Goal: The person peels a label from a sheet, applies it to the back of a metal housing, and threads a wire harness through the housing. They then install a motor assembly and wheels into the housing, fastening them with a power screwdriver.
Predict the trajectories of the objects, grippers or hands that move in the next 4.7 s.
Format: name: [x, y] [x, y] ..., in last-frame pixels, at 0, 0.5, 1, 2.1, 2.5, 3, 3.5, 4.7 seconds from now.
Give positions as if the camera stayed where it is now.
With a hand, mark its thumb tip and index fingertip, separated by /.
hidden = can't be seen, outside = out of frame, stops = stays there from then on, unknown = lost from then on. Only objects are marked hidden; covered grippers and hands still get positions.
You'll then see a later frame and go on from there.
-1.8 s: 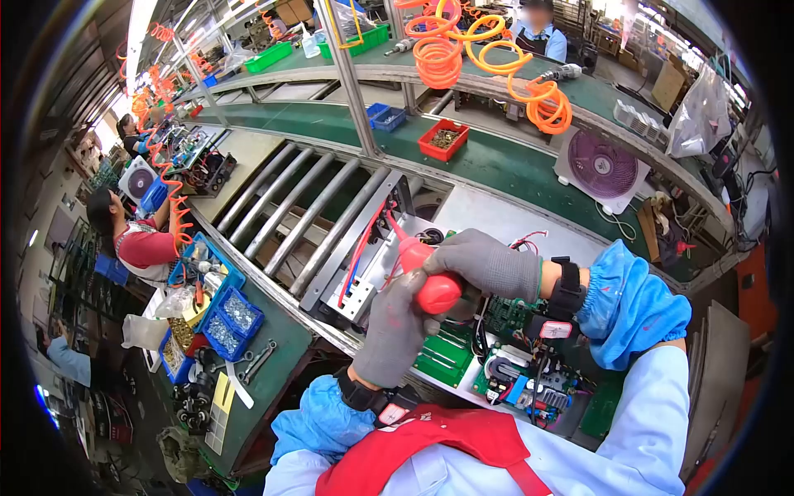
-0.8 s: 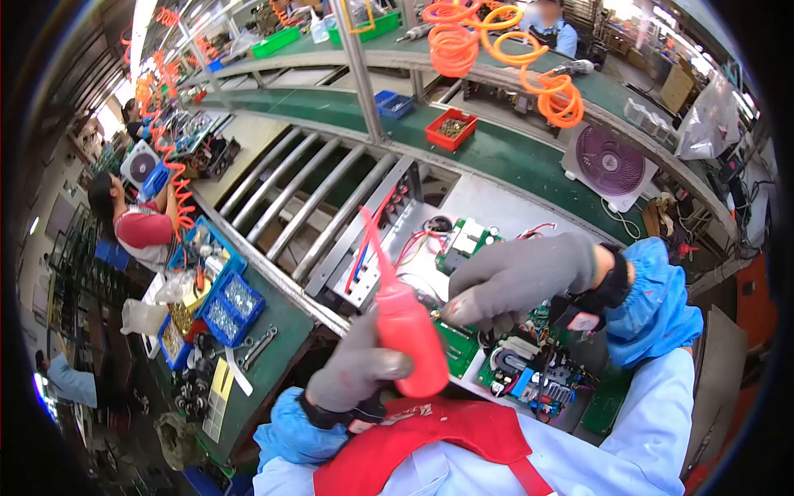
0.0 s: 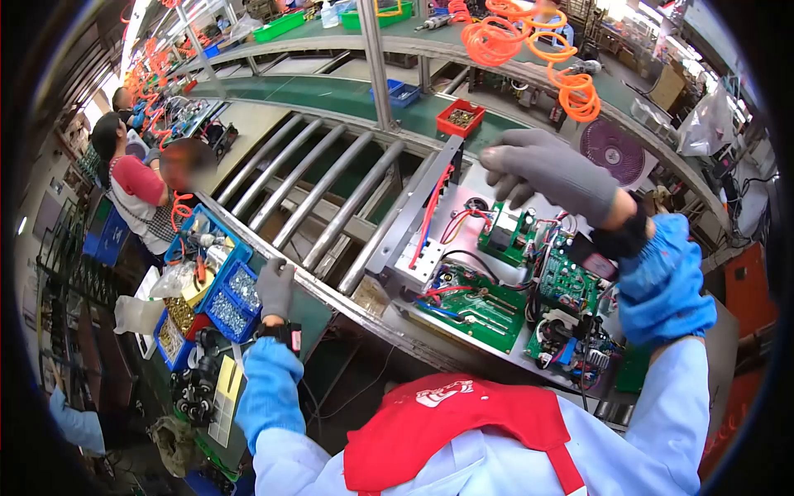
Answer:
gray metal housing with circuit boards: [515, 279] [512, 272] [516, 270] [531, 265] [540, 263] [548, 262] [541, 286] [662, 258]
left hand: [290, 265]/[284, 263] [457, 240]/[414, 221] [469, 218]/[437, 182] [470, 220]/[435, 184] [470, 220]/[437, 182] [477, 227]/[446, 190] [459, 161]/[468, 147] [535, 299]/[524, 306]
right hand: [486, 155]/[490, 173] [455, 123]/[444, 155] [450, 173]/[454, 139] [456, 170]/[450, 157] [447, 182]/[446, 158] [455, 178]/[457, 165] [674, 299]/[677, 269] [644, 161]/[640, 155]

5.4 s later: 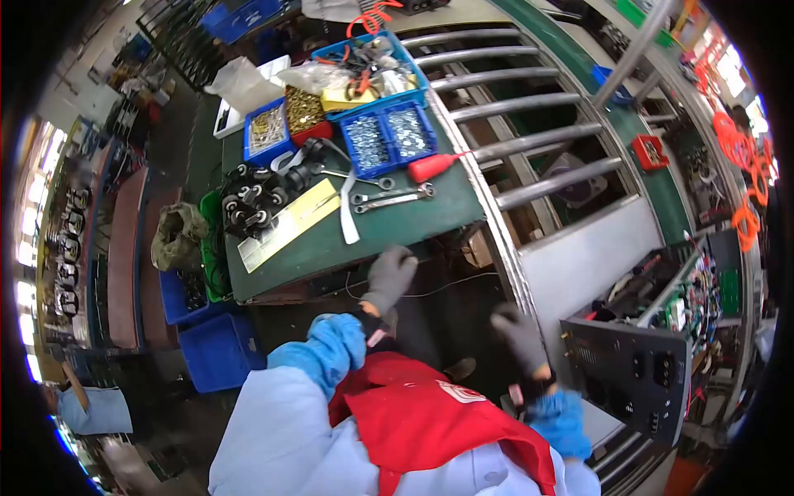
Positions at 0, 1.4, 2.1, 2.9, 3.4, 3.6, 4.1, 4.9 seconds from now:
metal tweezers: hidden [306, 214] [293, 216] [294, 214] [259, 213] [279, 203] [275, 204] [541, 309]
silver rectangular label: hidden [281, 220] [281, 220] [281, 220] [281, 220] [281, 220] [278, 223] [496, 300]
left hand: [413, 259]/[408, 255] [287, 235]/[283, 228] [296, 246]/[291, 228] [267, 231]/[267, 218] [285, 246]/[286, 241] [283, 247]/[287, 236] [284, 249]/[287, 235] [478, 300]/[475, 291]
right hand: [495, 321]/[495, 312] [311, 217]/[315, 215] [297, 214]/[301, 215] [300, 212]/[305, 214] [263, 211]/[266, 215] [280, 206]/[287, 207] [280, 213]/[289, 213] [514, 323]/[513, 316]

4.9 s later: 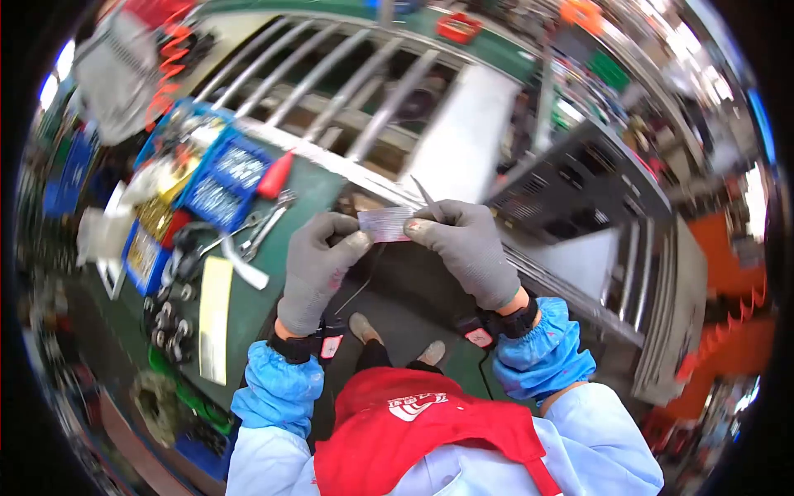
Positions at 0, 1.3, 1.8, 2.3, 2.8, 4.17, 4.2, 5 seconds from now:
metal tweezers: [427, 198] [630, 224] [629, 224] [629, 223] [630, 230] [701, 194] [698, 187] [563, 295]
silver rectangular label: [386, 224] [614, 212] [613, 210] [613, 212] [613, 209] hidden hidden hidden
left hand: [365, 235]/[362, 233] [610, 212]/[604, 210] [608, 211]/[604, 208] [604, 205]/[595, 196] [623, 228]/[616, 239] [643, 245]/[638, 245] [645, 239]/[640, 239] [383, 314]/[367, 317]
right hand: [413, 227]/[411, 225] [619, 224]/[621, 224] [617, 227]/[620, 224] [618, 226]/[619, 224] [621, 237]/[616, 223] [696, 195]/[692, 200] [695, 190]/[691, 195] [575, 293]/[565, 298]

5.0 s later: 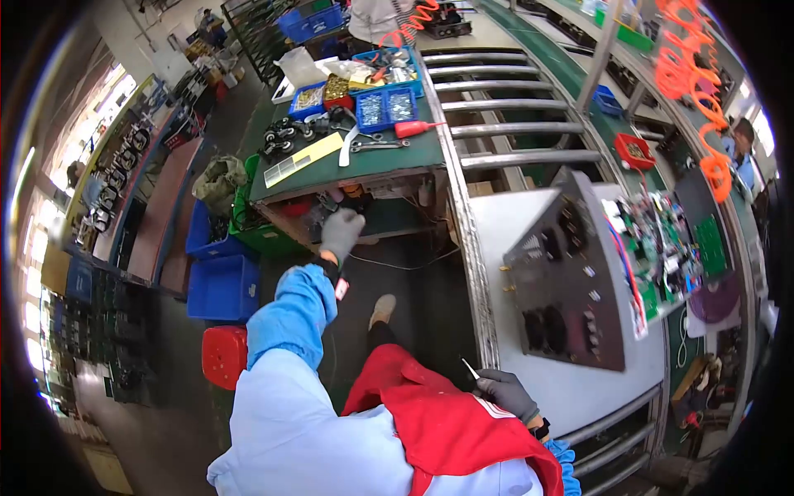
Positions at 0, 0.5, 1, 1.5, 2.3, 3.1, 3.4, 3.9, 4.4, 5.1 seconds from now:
gray metal housing with circuit boards: [608, 273] [608, 273] [608, 273] [608, 273] [608, 273] [608, 273] [608, 273] [608, 273] [613, 264] [612, 254]
metal tweezers: [473, 371] [377, 193] [358, 135] [339, 152] [338, 134] [341, 147] [342, 122] [415, 151] outside [672, 491]
long white label strip: [346, 145] [353, 149] [335, 119] [330, 159] [329, 167] [331, 170] [330, 159] [349, 114] hidden hidden
small white sticker: hidden hidden hidden hidden hidden hidden [339, 116] [417, 137] [638, 492] hidden
left hand: [361, 218]/[356, 216] [353, 109]/[353, 107] [321, 125]/[326, 127] [304, 150]/[308, 152] [329, 147]/[332, 155] [331, 150]/[331, 158] [331, 140]/[332, 149] [362, 89]/[363, 82] [581, 171]/[586, 164] [582, 162]/[578, 153]
right hand: [481, 380]/[471, 378] [379, 195]/[379, 201] [351, 136]/[354, 146] [330, 157]/[331, 161] [337, 136]/[338, 140] [340, 146]/[339, 149] [342, 125]/[343, 128] [408, 159]/[413, 160] outside/[617, 494] [666, 492]/[670, 489]

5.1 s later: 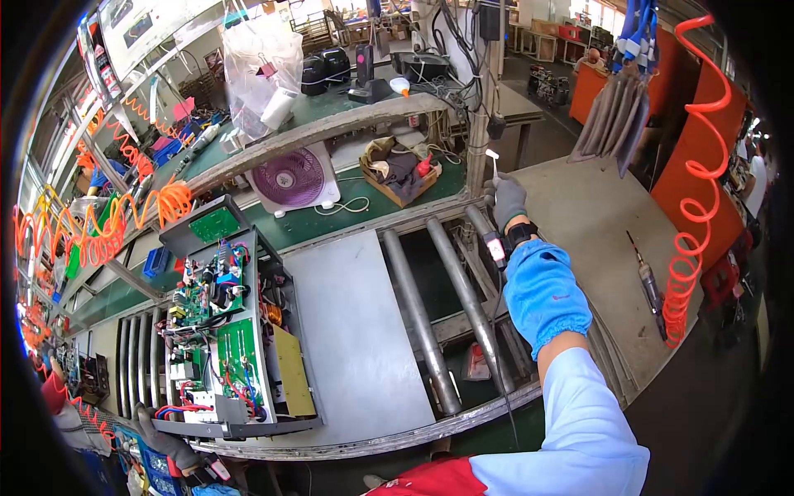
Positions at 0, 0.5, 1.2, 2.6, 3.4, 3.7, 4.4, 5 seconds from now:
gray metal housing with circuit boards: [230, 341] [224, 334] [238, 349] [243, 373] [235, 373] stops
metal tweezers: [495, 169] [491, 175] [283, 455] [241, 431] outside outside outside hidden
small white sticker: [491, 154] [489, 161] [268, 443] [217, 433] hidden hidden hidden hidden
left hand: [137, 411]/[138, 401] [139, 410]/[145, 406] [145, 412]/[146, 401] [207, 444]/[182, 427] outside outside outside unknown
right hand: [495, 180]/[493, 174] [485, 189]/[480, 194] [296, 472]/[289, 457] [255, 447]/[247, 431] outside outside outside outside

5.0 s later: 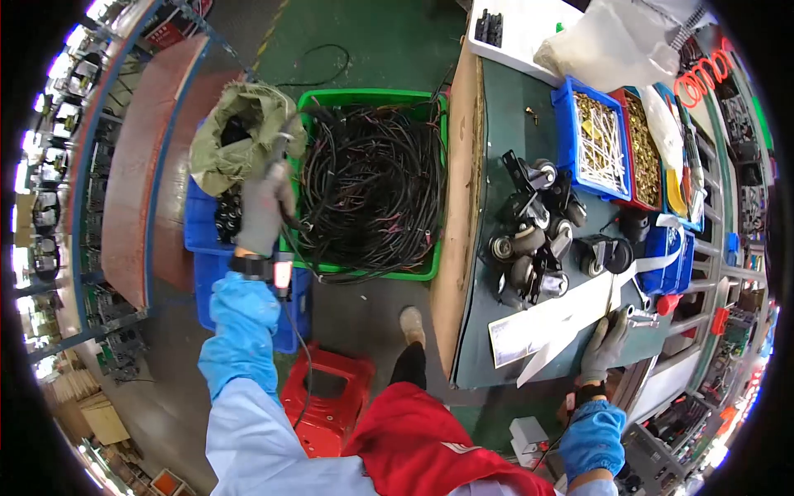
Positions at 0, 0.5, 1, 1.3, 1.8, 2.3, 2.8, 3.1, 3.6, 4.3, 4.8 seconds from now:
black power cable: [279, 205] hidden outside outside outside outside outside outside outside outside outside
pneumatic screwdriver: outside outside outside outside outside outside outside outside outside outside [621, 495]
right hand: [606, 322]/[624, 310] [590, 422]/[591, 404] outside outside outside outside outside outside outside outside outside

